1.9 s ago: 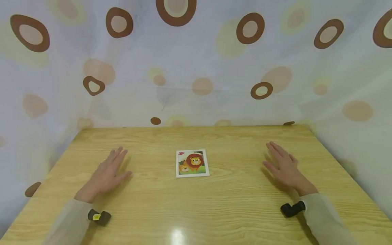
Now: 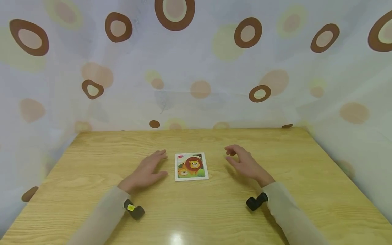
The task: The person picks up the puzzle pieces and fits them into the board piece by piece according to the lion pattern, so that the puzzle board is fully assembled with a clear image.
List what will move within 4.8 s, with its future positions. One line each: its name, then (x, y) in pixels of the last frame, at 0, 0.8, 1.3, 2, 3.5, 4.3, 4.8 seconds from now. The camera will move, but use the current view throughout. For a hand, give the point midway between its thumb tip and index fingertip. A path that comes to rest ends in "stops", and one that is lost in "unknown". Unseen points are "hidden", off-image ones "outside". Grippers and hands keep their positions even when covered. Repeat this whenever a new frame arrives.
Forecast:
left hand: (173, 162) (182, 162) stops
right hand: (228, 152) (213, 153) (201, 155) (189, 156) (185, 158) stops

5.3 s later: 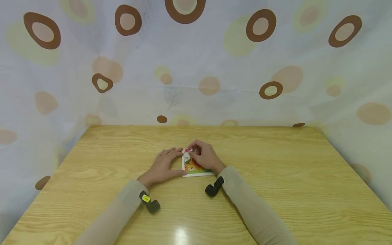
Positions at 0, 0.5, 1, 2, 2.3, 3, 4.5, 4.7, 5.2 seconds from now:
white puzzle piece with pink mark: (187, 154) (189, 152) (191, 151) (210, 149) (216, 150) (221, 152) hidden hidden hidden
right hand: (193, 150) (194, 148) (197, 146) (216, 144) (222, 145) (227, 147) (221, 146) (216, 148) (208, 150)

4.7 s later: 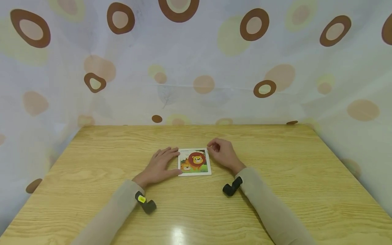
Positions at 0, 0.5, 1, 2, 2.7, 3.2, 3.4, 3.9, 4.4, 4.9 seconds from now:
right hand: (212, 147) (204, 149) (198, 152) (193, 154) (194, 155) (194, 154) (194, 154) (193, 152) (197, 148) (196, 150)

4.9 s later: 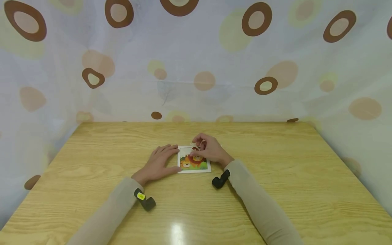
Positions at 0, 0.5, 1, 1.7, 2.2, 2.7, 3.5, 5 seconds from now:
white puzzle piece with brown mane: (195, 147) (200, 144) (210, 144) (225, 144) (229, 146) stops
right hand: (196, 147) (201, 144) (211, 144) (225, 143) (229, 146) (230, 146) (231, 144) (209, 148)

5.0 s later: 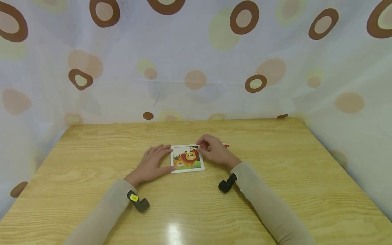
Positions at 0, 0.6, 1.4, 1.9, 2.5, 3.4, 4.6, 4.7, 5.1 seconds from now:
puzzle piece with dark green corner: (194, 148) (194, 148) (194, 148) (194, 148) (193, 149) (194, 147) (204, 143) (205, 144) (211, 143)
right hand: (202, 147) (193, 150) (194, 151) (193, 151) (194, 150) (193, 148) (202, 143) (203, 144) (209, 143)

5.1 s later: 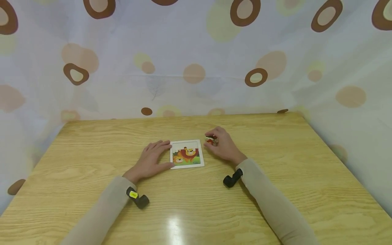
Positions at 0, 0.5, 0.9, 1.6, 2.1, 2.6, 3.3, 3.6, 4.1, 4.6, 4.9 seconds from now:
puzzle piece with dark green corner: (211, 140) (221, 139) (229, 138) (236, 140) (233, 141) stops
right hand: (209, 139) (219, 138) (227, 138) (235, 139) (235, 140) (234, 138) (224, 137) (219, 139) (210, 142) (198, 146) (194, 148)

